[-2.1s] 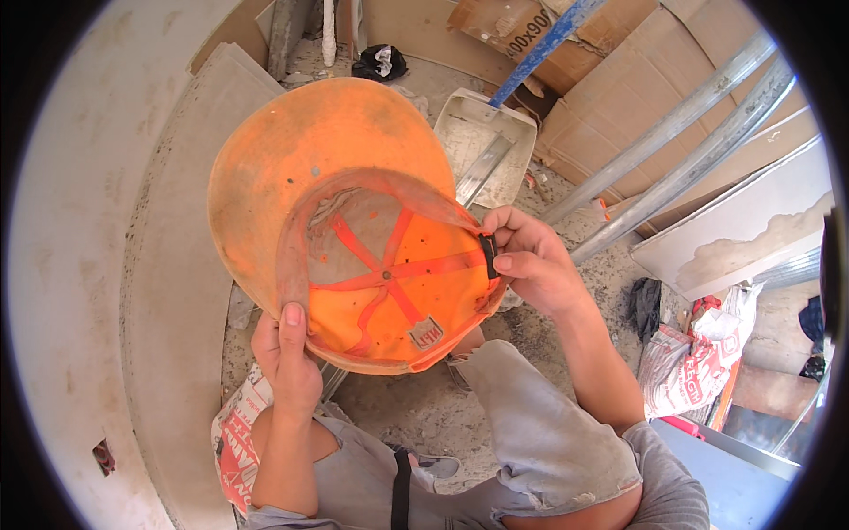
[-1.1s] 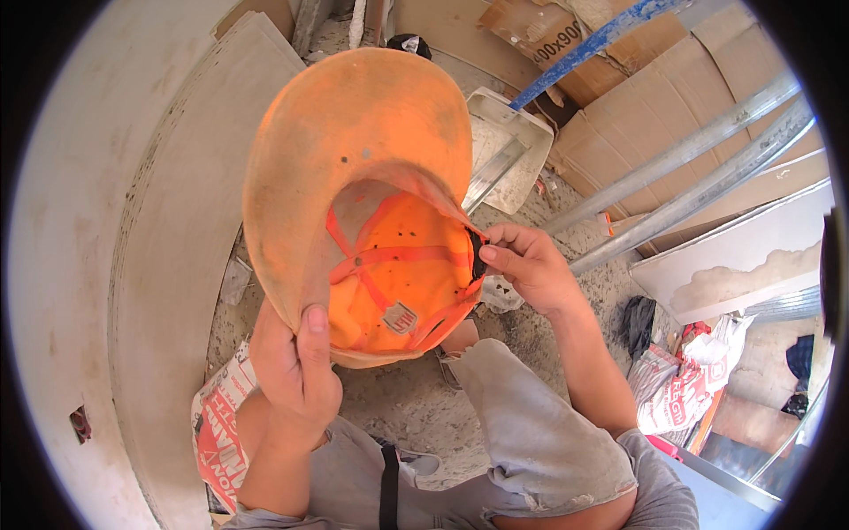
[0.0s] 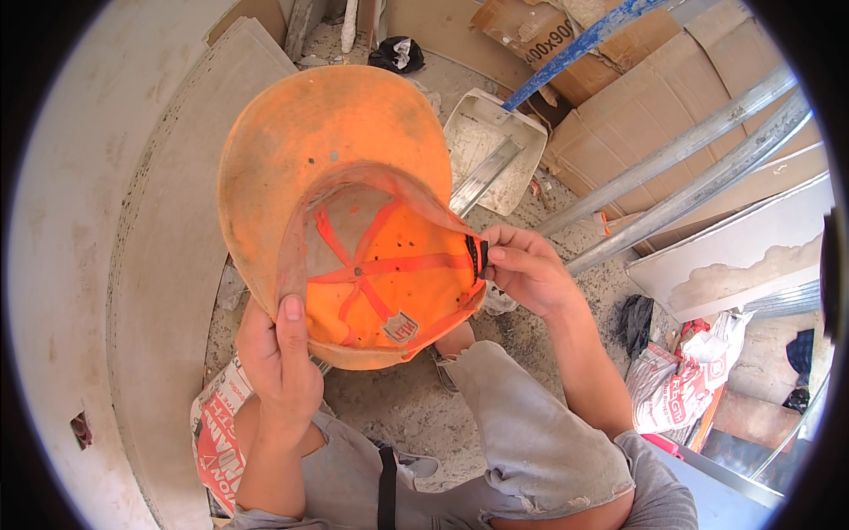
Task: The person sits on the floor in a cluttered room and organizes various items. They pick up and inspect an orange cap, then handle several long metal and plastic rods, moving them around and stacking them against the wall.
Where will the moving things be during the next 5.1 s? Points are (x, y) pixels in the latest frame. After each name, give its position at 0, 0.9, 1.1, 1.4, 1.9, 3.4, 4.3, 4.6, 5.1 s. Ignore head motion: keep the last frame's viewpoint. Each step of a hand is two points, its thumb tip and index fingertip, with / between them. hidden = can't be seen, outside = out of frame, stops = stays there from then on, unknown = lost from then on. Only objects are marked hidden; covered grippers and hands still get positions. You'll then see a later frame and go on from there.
orange baseball cap: (348, 223) (348, 225) (348, 226) (348, 225) (342, 227) (345, 234) (362, 250) (349, 185) (349, 185)
left hand: (287, 302)/(299, 277) (293, 300)/(301, 274) (292, 295)/(301, 270) (293, 295)/(304, 273) (287, 294)/(297, 272) (287, 282)/(303, 273) (398, 323)/(408, 308) (395, 334)/(396, 318) (373, 364)/(376, 329)
right hand: (497, 249)/(479, 248) (469, 269)/(470, 240) (474, 269)/(465, 236) (475, 270)/(463, 232) (465, 268)/(459, 230) (472, 248)/(470, 218) (448, 239)/(436, 240) (453, 236)/(449, 241) (425, 246)/(424, 243)

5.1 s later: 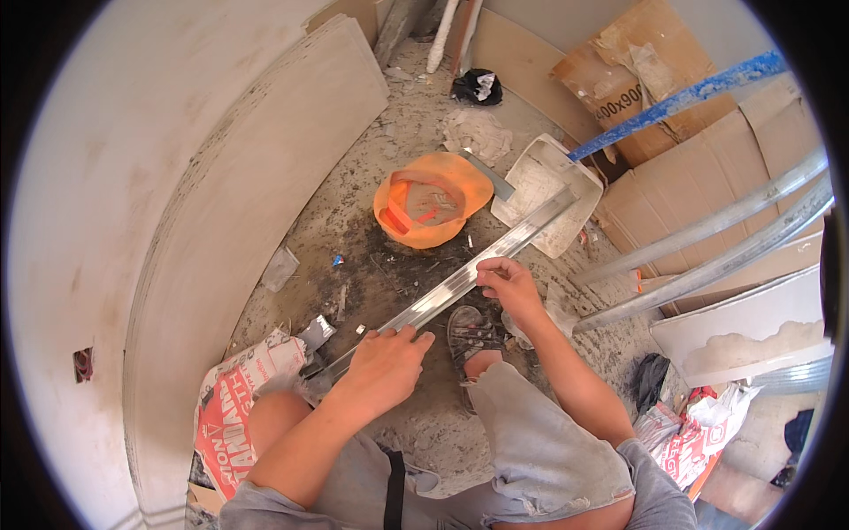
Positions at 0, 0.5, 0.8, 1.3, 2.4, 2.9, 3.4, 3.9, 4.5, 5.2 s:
orange baseball cap: (430, 200) (421, 200) (405, 219) (320, 244) stops
small flat gray metal offcut: (490, 175) (490, 175) (490, 175) (490, 175) (463, 159) (415, 185) stops
round crumpled off-white paper: (478, 135) (478, 135) (478, 135) (478, 135) (478, 135) (480, 137) (455, 133) (455, 134) (463, 172) (452, 130)
left hand: (415, 370)/(425, 339) (398, 381)/(400, 350) (396, 386)/(397, 356) (386, 393)/(386, 360) (341, 434)/(329, 397) (324, 446)/(315, 413) (332, 439)/(317, 407) (333, 439)/(318, 405) (331, 434)/(317, 398) (329, 425)/(316, 390)
right hand: (481, 272)/(480, 270) (443, 264)/(439, 242) (415, 254)/(405, 242) (440, 218)/(444, 197) (455, 173)/(461, 167) (494, 152)/(513, 143) (480, 125)/(483, 124) (484, 113)/(487, 110) (492, 138)/(494, 137) (464, 152)/(465, 149)

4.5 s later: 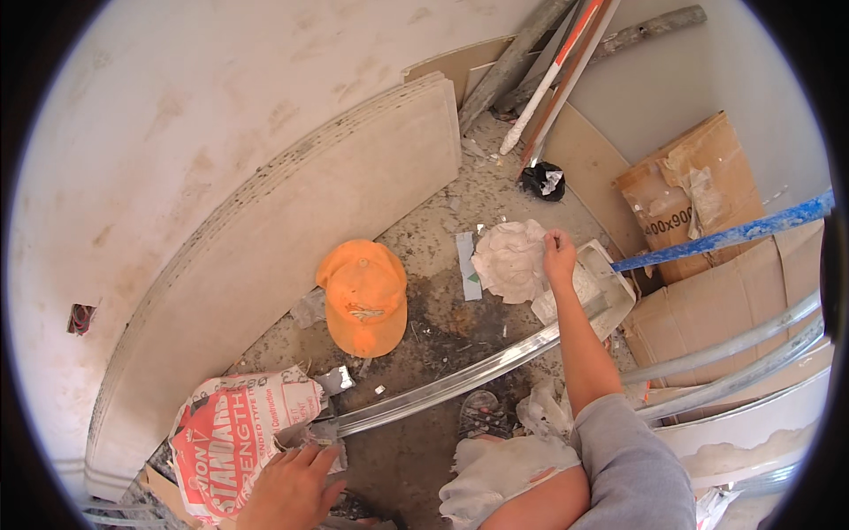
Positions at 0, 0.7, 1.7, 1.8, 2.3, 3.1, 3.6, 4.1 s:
round crumpled off-white paper: (512, 261) (514, 220) (496, 271) stops
small black plastic bag with white scrap: (543, 182) (543, 182) (471, 226) (434, 244) stops
thin shiny metal strip: (536, 150) (536, 150) (536, 150) (536, 150) (535, 168) (561, 204) (512, 231) (506, 246)
left hand: (345, 489)/(339, 453) (344, 480)/(338, 445) (340, 463)/(340, 429) (349, 457)/(350, 426) (339, 452)/(334, 424) (331, 432)/(332, 408) (323, 489)/(321, 454) (325, 485)/(323, 450)
right hand: (547, 235)/(549, 234) (521, 244)/(522, 241) (497, 223)/(491, 203) (504, 201)/(508, 185) (532, 160)/(541, 155) (557, 249)/(561, 246) (530, 284)/(534, 274) (522, 280)/(525, 269)

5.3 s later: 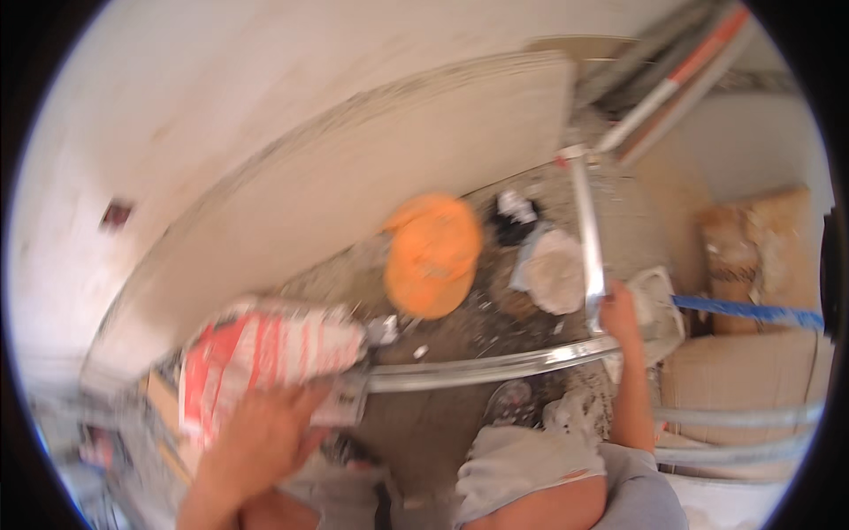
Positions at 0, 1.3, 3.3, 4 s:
thin shiny metal strip: (588, 238) (388, 394) hidden hidden
left hand: (326, 435)/(320, 394) (298, 381)/(288, 364) (337, 432)/(345, 404) (433, 395)/(465, 381)
right hand: (607, 300)/(603, 290) (503, 374)/(494, 368) (443, 370)/(443, 365) (503, 427)/(504, 419)

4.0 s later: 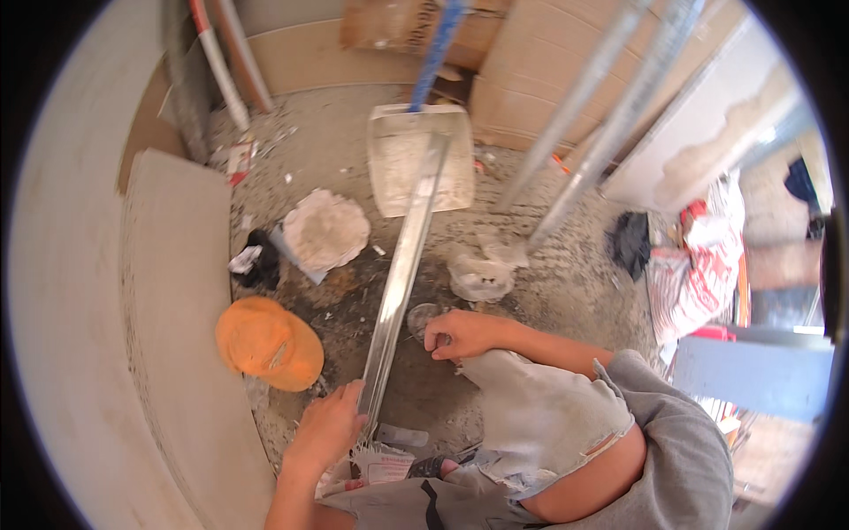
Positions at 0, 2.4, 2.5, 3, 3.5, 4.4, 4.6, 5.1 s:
left hand: (363, 417)/(362, 386) (466, 394)/(461, 360) (460, 398)/(453, 362) (451, 406)/(447, 369) (454, 393)/(458, 367) (464, 370)/(469, 357) (463, 378)/(467, 360) (459, 358)/(464, 341)
right hand: (439, 356)/(435, 349) (431, 478)/(424, 458) (399, 508)/(391, 487) (401, 523)/(387, 500) (419, 509)/(397, 486) outside/(435, 519) (454, 520)/(428, 507) (443, 518)/(420, 499)

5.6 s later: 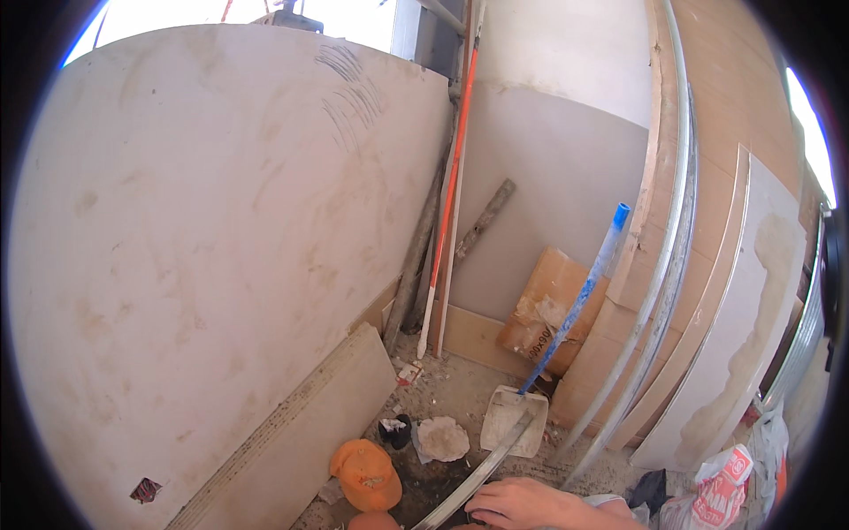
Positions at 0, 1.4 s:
right hand: (480, 516)/(474, 509) outside/(452, 522)

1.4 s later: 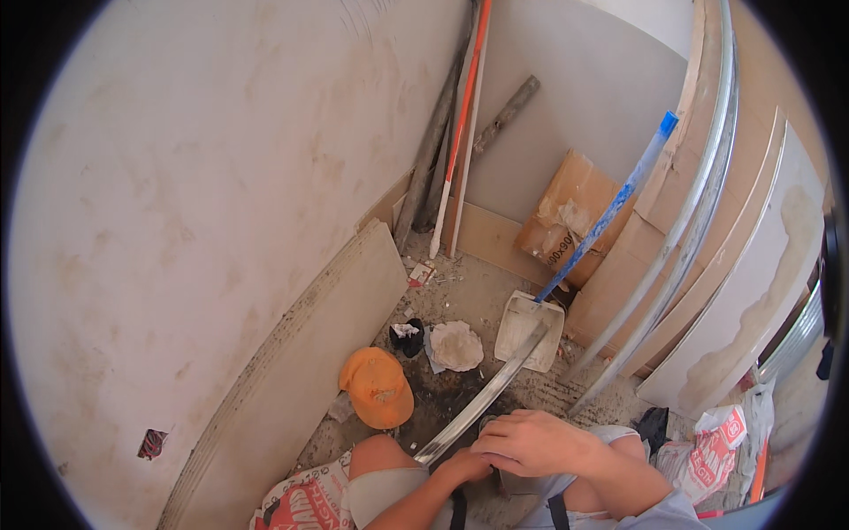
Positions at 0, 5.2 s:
orange-and-white pipe bundled with brown trim strip: (463, 126) (478, 160)
left hand: (490, 465)/(494, 458) (206, 153)/(212, 114)
right hand: (493, 460)/(478, 449) (457, 158)/(462, 164)

